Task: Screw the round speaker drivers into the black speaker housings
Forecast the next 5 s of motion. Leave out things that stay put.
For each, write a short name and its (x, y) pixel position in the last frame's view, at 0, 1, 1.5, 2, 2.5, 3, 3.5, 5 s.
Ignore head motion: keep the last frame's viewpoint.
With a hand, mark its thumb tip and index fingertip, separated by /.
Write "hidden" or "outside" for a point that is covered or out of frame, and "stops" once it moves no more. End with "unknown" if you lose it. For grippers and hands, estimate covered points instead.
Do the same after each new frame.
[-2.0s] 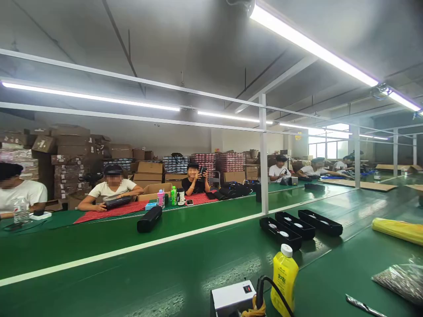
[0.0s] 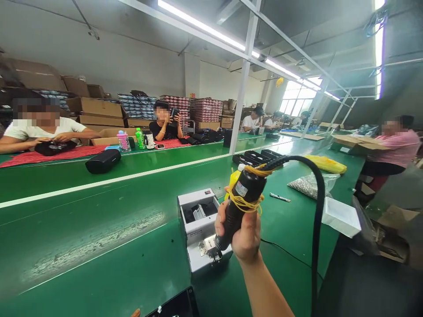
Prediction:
black electric screwdriver with yellow cord: (239, 204) (234, 223) (191, 251) (162, 267) (113, 269) (113, 270) (117, 283) (243, 212)
right hand: (253, 206)/(223, 206) (260, 222)/(216, 200) (212, 249)/(169, 230) (180, 258)/(150, 236) (123, 278)/(106, 252) (120, 279)/(108, 253) (116, 300)/(100, 281) (256, 219)/(229, 198)

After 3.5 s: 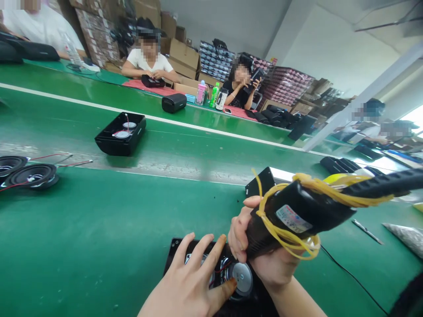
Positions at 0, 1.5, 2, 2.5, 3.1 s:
black electric screwdriver with yellow cord: (288, 220) outside outside hidden (299, 216)
right hand: (300, 236)/(247, 205) outside outside/(382, 204) unknown

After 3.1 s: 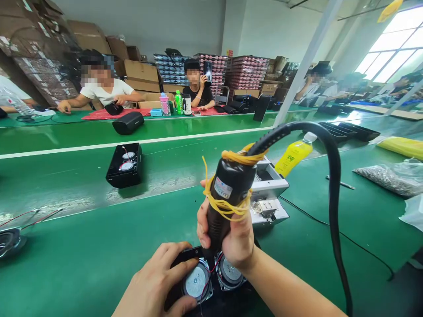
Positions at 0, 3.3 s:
black electric screwdriver with yellow cord: (226, 201) (282, 187)
black speaker housing with two drivers: (211, 277) (212, 267)
left hand: (190, 293)/(200, 264) (176, 282)/(189, 255)

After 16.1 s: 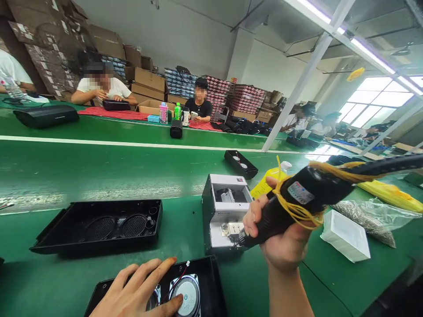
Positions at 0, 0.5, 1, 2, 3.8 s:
black electric screwdriver with yellow cord: (291, 204) (276, 236) (260, 270) (254, 291) (237, 302)

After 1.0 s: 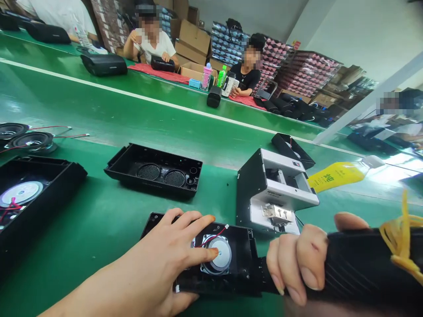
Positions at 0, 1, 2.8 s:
black electric screwdriver with yellow cord: (354, 269) (342, 287) (300, 285)
left hand: (190, 286)/(220, 261) (199, 289)/(216, 266) (198, 289)/(211, 265)
right hand: (419, 283)/(333, 226) (318, 257)/(304, 288) (294, 310)/outside

